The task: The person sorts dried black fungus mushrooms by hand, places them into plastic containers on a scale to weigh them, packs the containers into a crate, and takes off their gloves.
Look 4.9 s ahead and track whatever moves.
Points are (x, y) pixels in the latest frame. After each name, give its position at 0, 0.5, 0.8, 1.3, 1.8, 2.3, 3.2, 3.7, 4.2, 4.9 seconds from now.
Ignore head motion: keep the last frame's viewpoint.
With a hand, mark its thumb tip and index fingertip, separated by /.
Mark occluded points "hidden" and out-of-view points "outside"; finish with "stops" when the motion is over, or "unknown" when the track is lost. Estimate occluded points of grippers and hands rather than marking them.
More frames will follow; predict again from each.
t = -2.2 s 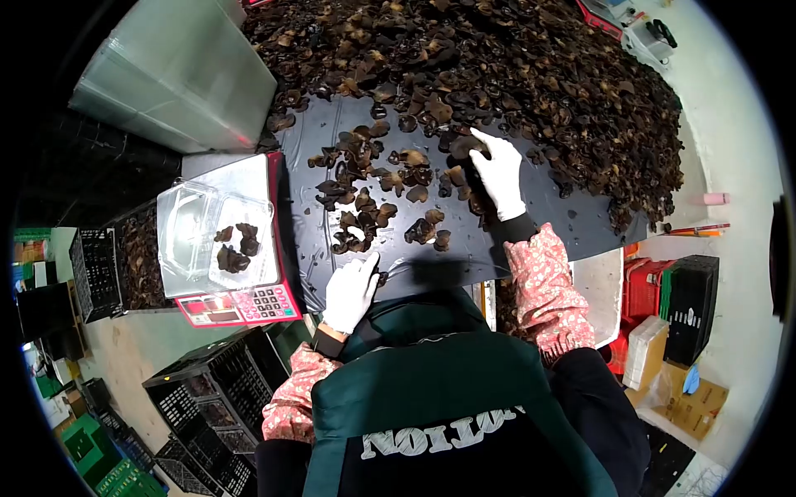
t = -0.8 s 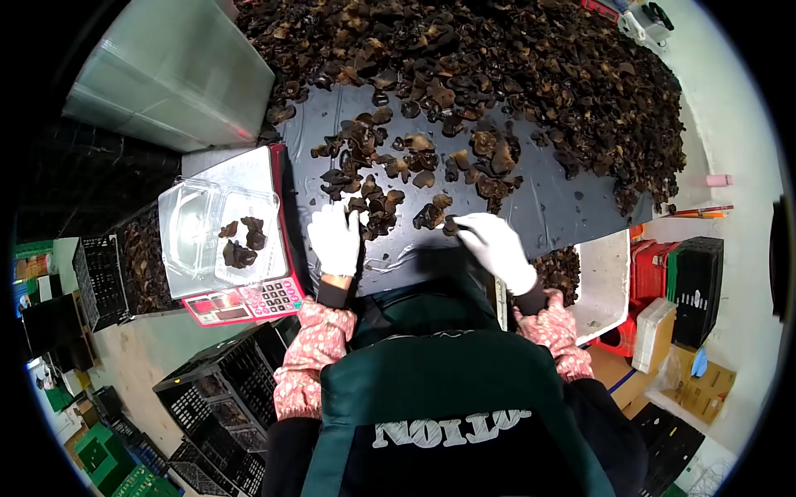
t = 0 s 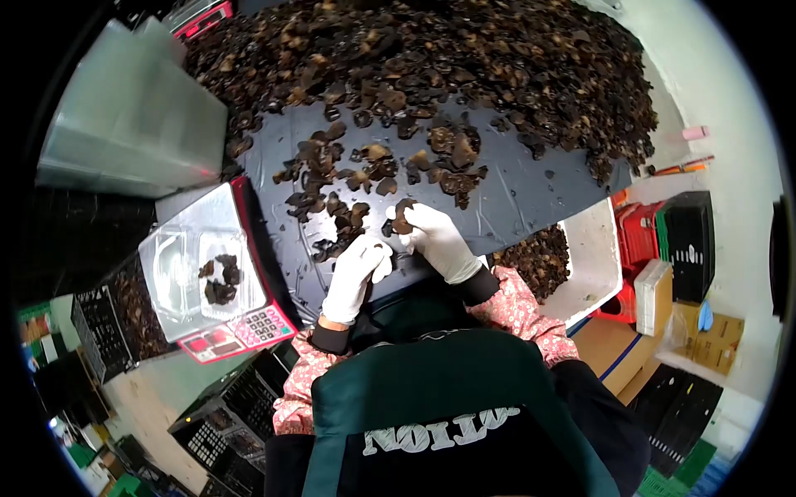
handful of black fungus mushrooms: (341, 231) (341, 231) (338, 231) (333, 231) (240, 280) (220, 280) hidden hidden hidden hidden
left hand: (380, 249)/(387, 252) (516, 292)/(527, 267) (352, 256)/(348, 242) (344, 239)/(330, 219) (236, 277)/(226, 268) (219, 301)/(188, 291) (214, 305)/(166, 302) (297, 212)/(280, 195) (304, 242)/(299, 250) (332, 221)/(322, 219)
right hand: (406, 223)/(399, 224) (563, 204)/(558, 183) (452, 214)/(454, 197) (374, 222)/(371, 209) (345, 212)/(338, 192) (337, 229)/(325, 220) (213, 256)/(190, 233) (349, 215)/(335, 197) (335, 194)/(322, 179) (429, 154)/(411, 157)

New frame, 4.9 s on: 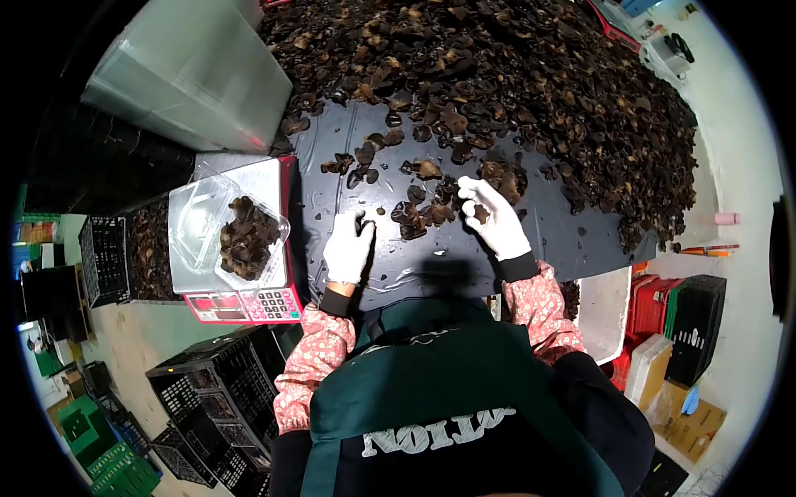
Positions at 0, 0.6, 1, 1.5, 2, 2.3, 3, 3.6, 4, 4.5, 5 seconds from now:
left hand: (369, 223)/(361, 219) (398, 203)/(396, 188) (406, 201)/(398, 195) (377, 231)/(380, 210) (420, 224)/(415, 205) (414, 225)/(403, 220) (217, 272)/(208, 265) (202, 265)/(190, 252) (235, 268)/(199, 250) (213, 317)/(199, 298) (361, 236)/(353, 223)
right hand: (479, 187)/(462, 185) (420, 242)/(417, 236) (459, 202)/(468, 179) (461, 202)/(456, 198) (482, 217)/(477, 205) (485, 218)/(477, 207) (229, 243)/(217, 226) (234, 209)/(226, 195) (222, 255)/(205, 232) (457, 164)/(443, 163) (416, 218)/(413, 200)

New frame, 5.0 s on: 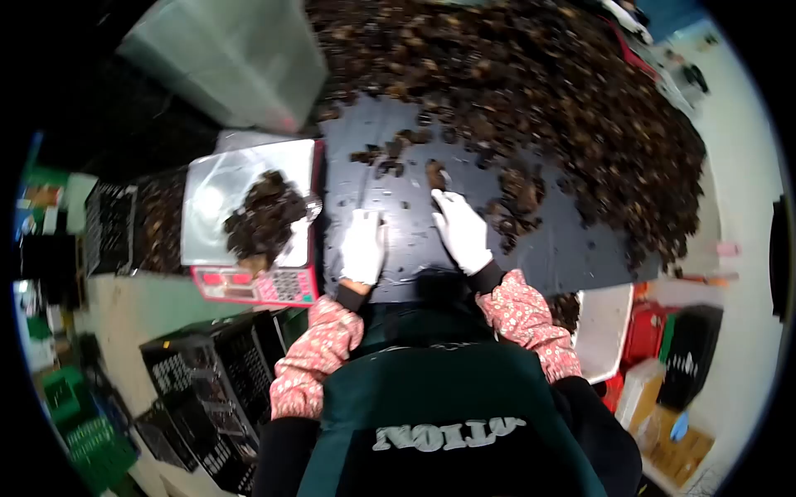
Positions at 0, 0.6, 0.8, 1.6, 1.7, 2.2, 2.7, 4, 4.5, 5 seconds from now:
clear plastic clamshell container: (254, 214) (254, 214) (254, 214) (243, 220) (258, 224) (268, 220) (266, 224) (156, 391) (251, 485) (228, 463)
left hand: (384, 226)/(378, 212) (372, 252)/(366, 237) (313, 289)/(313, 280) (234, 278)/(226, 260) (229, 282)/(224, 263) (235, 277)/(238, 262) (239, 282)/(236, 263) (201, 414)/(184, 403) (241, 493)/(243, 491) (239, 466)/(231, 475)
right hand: (440, 213)/(439, 196) (430, 206)/(419, 200) (408, 212)/(405, 203) (245, 142)/(237, 159) (274, 180)/(274, 178) (288, 183)/(282, 184) (299, 191)/(302, 155) (216, 414)/(175, 384) (265, 406)/(262, 402) (267, 393)/(265, 389)

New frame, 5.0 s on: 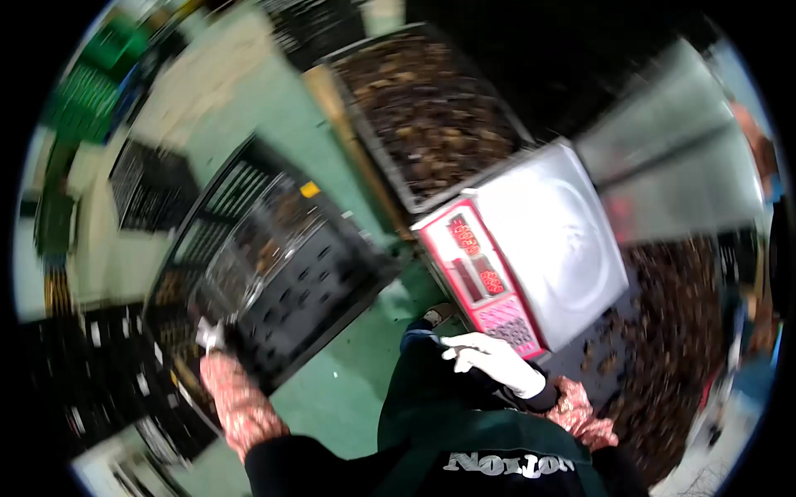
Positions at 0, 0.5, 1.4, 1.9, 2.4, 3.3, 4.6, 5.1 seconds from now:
clear plastic clamshell container: hidden hidden (679, 85) (544, 191) (524, 208) stops
handful of black fungus mushrooms: hidden hidden hidden hidden hidden (557, 302) (557, 313) (549, 253)
left hand: (225, 313)/(201, 307) (608, 111)/(614, 102) (712, 120)/(707, 118) (531, 253)/(545, 253) (589, 293)/(595, 292) (553, 308)/(566, 299) (570, 312)/(566, 311) (555, 234)/(549, 231)
right hand: (461, 352)/(446, 342) (533, 332)/(528, 320) (595, 323)/(606, 318) (609, 297)/(616, 293) (599, 288)/(602, 291) (589, 291)/(589, 284) (567, 322)/(571, 322) (593, 270)/(589, 263)

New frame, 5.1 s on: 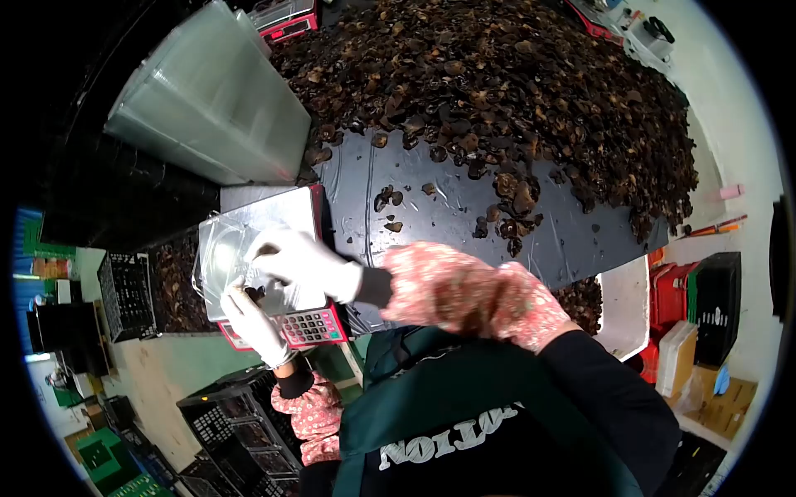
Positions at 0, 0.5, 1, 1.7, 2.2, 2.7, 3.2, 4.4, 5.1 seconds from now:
handful of black fungus mushrooms: (255, 296) (264, 282) stops
left hand: (234, 287)/(243, 280) (242, 289)/(234, 279) (382, 266)/(387, 259) (483, 223)/(473, 220) (460, 219)/(464, 222) (556, 257)/(560, 240) (473, 214)/(496, 222) (573, 260)/(579, 241) (480, 194)/(472, 189)
right hand: (258, 269)/(255, 266) (373, 187)/(384, 162) (393, 243)/(394, 237) (539, 266)/(545, 256) (553, 236)/(550, 226) (524, 258)/(527, 241) (498, 240)/(503, 219) (503, 240)/(504, 229) (545, 190)/(543, 173)

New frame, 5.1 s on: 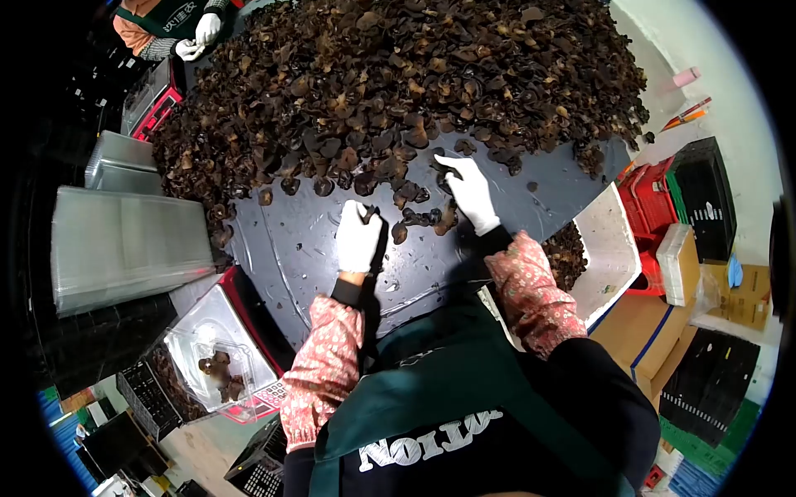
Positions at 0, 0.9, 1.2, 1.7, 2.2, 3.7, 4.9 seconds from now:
left hand: (373, 215)/(364, 213) (397, 210)/(390, 192) (392, 212)/(382, 211) (418, 228)/(409, 216) (358, 267)/(354, 260) (216, 398)/(203, 391) (389, 186)/(371, 154)
right hand: (449, 175)/(440, 157) (459, 184)/(454, 172) (445, 210)/(466, 181) (430, 217)/(431, 207) (401, 209)/(411, 186) (251, 342)/(243, 331) (428, 162)/(434, 138)

